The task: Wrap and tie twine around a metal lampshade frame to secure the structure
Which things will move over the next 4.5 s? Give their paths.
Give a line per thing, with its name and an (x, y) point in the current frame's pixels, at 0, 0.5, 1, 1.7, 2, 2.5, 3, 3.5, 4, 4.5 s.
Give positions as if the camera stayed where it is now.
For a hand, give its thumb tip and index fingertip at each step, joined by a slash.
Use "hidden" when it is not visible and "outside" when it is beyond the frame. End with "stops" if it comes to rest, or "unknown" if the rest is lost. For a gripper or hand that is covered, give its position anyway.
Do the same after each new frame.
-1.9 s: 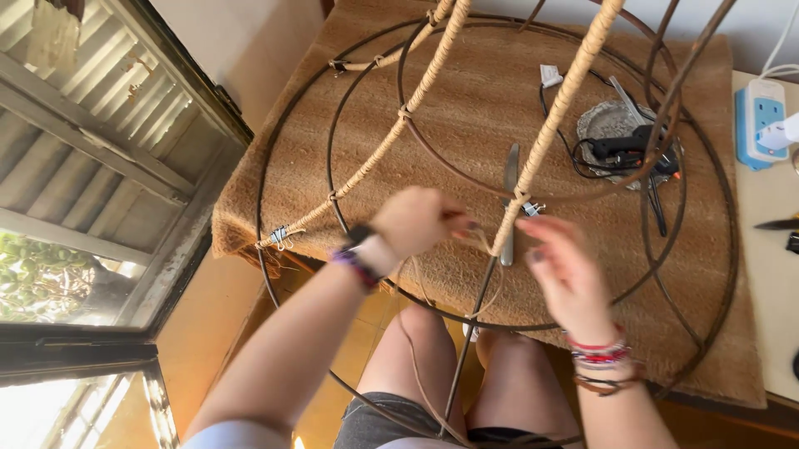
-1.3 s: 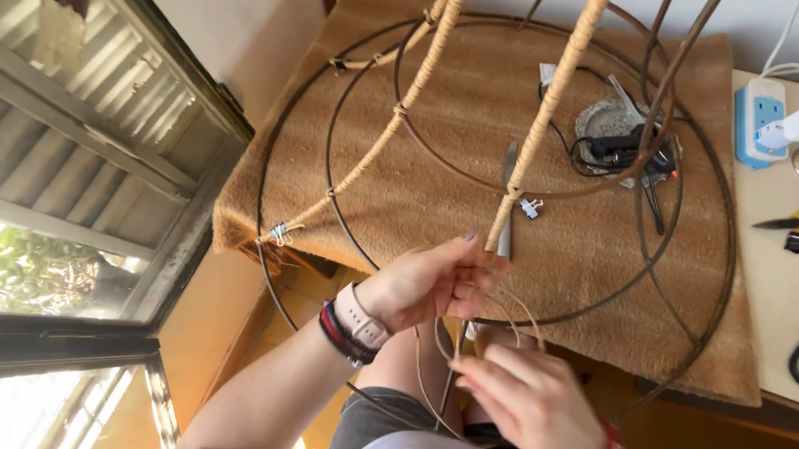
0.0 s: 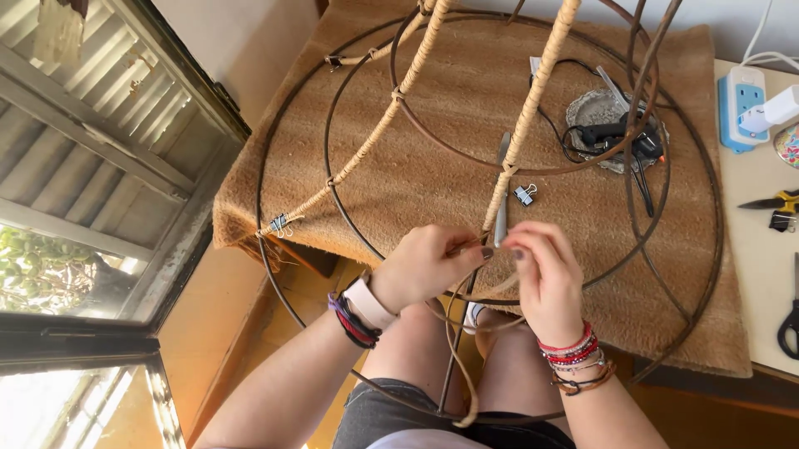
tan twine strand: (489, 292) (491, 268) (534, 254) (506, 277) (462, 334) (525, 324) (512, 292) (508, 284) (501, 231) (487, 329)
left hand: (487, 255)/(479, 259) (477, 252)/(459, 272) (461, 250)/(443, 257) (465, 219)/(471, 226) (485, 233)/(498, 256) (481, 245)/(471, 254) (458, 251)/(441, 259) (466, 259)/(478, 268) (520, 222)/(516, 212) (491, 256)/(496, 271)
right hand: (515, 250)/(502, 239) (517, 286)/(511, 278) (595, 383)/(587, 349) (529, 297)/(512, 295) (495, 360)/(495, 350) (605, 333)/(599, 310) (573, 313)/(580, 316) (571, 261)/(552, 236) (523, 244)/(515, 250) (501, 383)/(510, 380)

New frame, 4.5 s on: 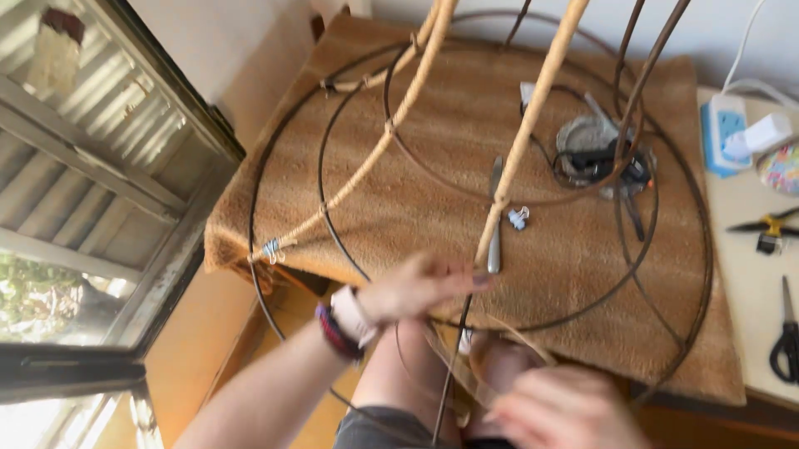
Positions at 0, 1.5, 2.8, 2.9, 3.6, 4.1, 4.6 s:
tan twine strand: (481, 355) (425, 272) (504, 313) (481, 383) (503, 323) (418, 326) (495, 288)
left hand: (483, 281)/(489, 295) (432, 232)/(426, 246) (472, 277)/(465, 285) (475, 280)/(461, 292) (446, 280)/(430, 285) (421, 262)/(416, 281) (460, 235)/(476, 223)
right hand: (495, 411)/(504, 409) (521, 278)/(508, 249) (575, 391)/(541, 364) (544, 339)/(526, 312) (564, 344)/(569, 351) (562, 314)/(540, 284) (524, 307)/(510, 317)

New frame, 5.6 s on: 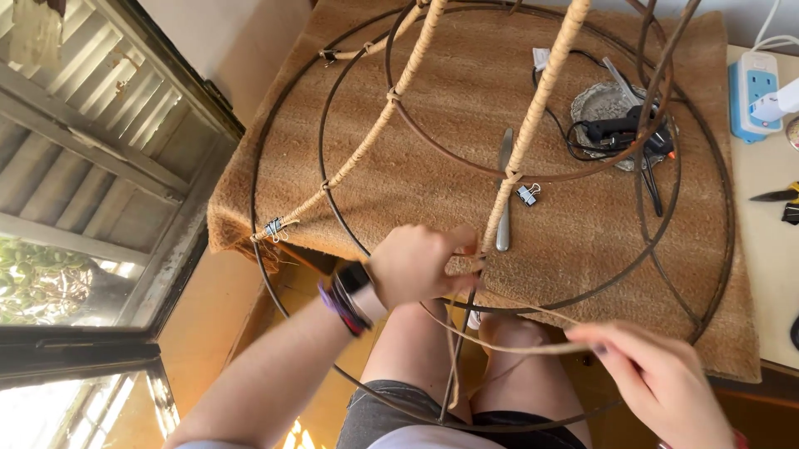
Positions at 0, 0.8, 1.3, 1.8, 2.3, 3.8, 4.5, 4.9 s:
tan twine strand: (512, 348) (478, 287) (458, 310) (489, 236) (461, 328) (524, 300) (490, 246) (522, 323)
left hand: (482, 288)/(469, 262) (464, 270)/(450, 279) (454, 261)/(436, 269) (504, 222)/(490, 215) (466, 236)/(504, 272) (459, 271)/(440, 273) (479, 229)/(479, 224) (487, 261)/(504, 285)
right hand: (597, 351)/(570, 335) (500, 309)/(511, 314) outside/(608, 372) (509, 255)/(501, 233) (472, 372)/(464, 355) (668, 419)/(654, 431) (513, 265)/(505, 265) (481, 392)/(461, 375)

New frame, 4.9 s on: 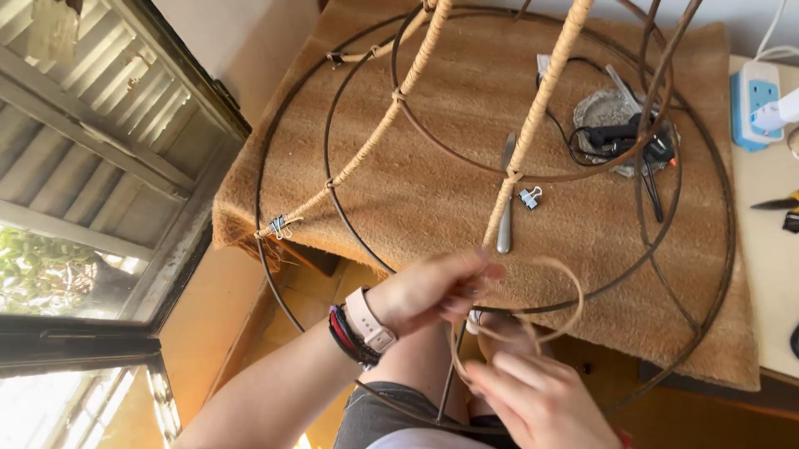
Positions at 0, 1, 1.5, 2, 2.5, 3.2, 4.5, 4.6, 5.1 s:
tan twine strand: (524, 324) (516, 313) (466, 332) (493, 254) (486, 351) (512, 310) (491, 312) (480, 328) (515, 346)
left hand: (491, 262)/(507, 286) (470, 267)/(447, 268) (437, 260)/(435, 279) (485, 232)/(488, 223) (487, 268)/(481, 284) (479, 266)/(451, 272) (466, 260)/(489, 278) (469, 251)/(498, 279) (478, 270)/(472, 277)
right hand: (482, 392)/(463, 374) (566, 341)/(559, 339) (594, 382)/(561, 342) (521, 274)/(511, 271) (529, 385)/(531, 385) (573, 329)/(558, 338) (520, 354)/(494, 338) (499, 383)/(475, 361) (582, 379)/(578, 387)

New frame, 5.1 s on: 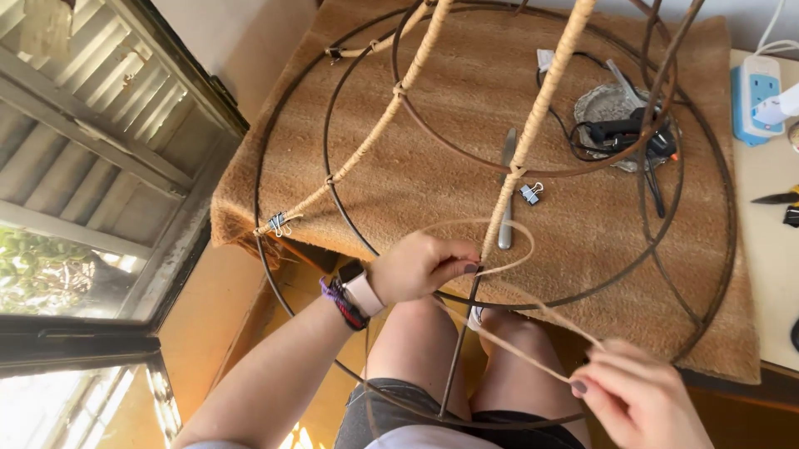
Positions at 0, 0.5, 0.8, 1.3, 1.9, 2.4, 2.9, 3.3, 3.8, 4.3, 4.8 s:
tan twine strand: (512, 343) (492, 278) (494, 323) (438, 310) (481, 334) (524, 363) (486, 313) (459, 362) (492, 292) (489, 367) (486, 387)
left hand: (475, 267)/(469, 274) (466, 274)/(465, 273) (438, 278)/(440, 280) (452, 244)/(449, 253) (463, 280)/(465, 303) (452, 272)/(453, 266) (466, 276)/(438, 292) (458, 271)/(460, 281) (487, 241)/(482, 227) (448, 279)/(448, 284) (448, 273)/(447, 275)
right hand: (578, 375)/(575, 382) (505, 286)/(534, 253) (553, 395)/(566, 397) (521, 276)/(507, 248) (519, 372)/(499, 362) (642, 395)/(639, 412) (514, 336)/(517, 334) (564, 321)/(547, 295) (511, 275)/(500, 269) (548, 390)/(556, 396) (572, 435)/(537, 403)

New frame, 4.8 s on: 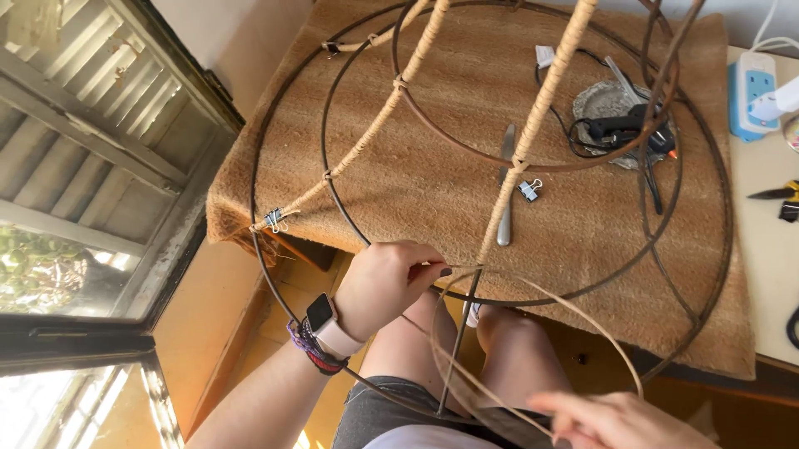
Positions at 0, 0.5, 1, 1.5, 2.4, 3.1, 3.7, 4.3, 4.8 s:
tan twine strand: (481, 380) (491, 282) (469, 349) (509, 375) (491, 270) (488, 369) (481, 254) (505, 281) (525, 261)
left hand: (442, 266)/(442, 269) (476, 242)/(472, 238) (455, 276)/(471, 285) (444, 275)/(447, 265) (460, 235)/(465, 240) (445, 281)/(449, 272) (479, 243)/(460, 225) (473, 310)/(472, 317) (444, 265)/(436, 263)
right hand: (567, 427)/(531, 396) (492, 274)/(486, 260) (499, 382)/(479, 373) (602, 398)/(600, 383) (523, 299)/(509, 304) (577, 410)/(570, 399) (503, 278)/(489, 257) (496, 378)/(490, 368) (595, 385)/(582, 354)

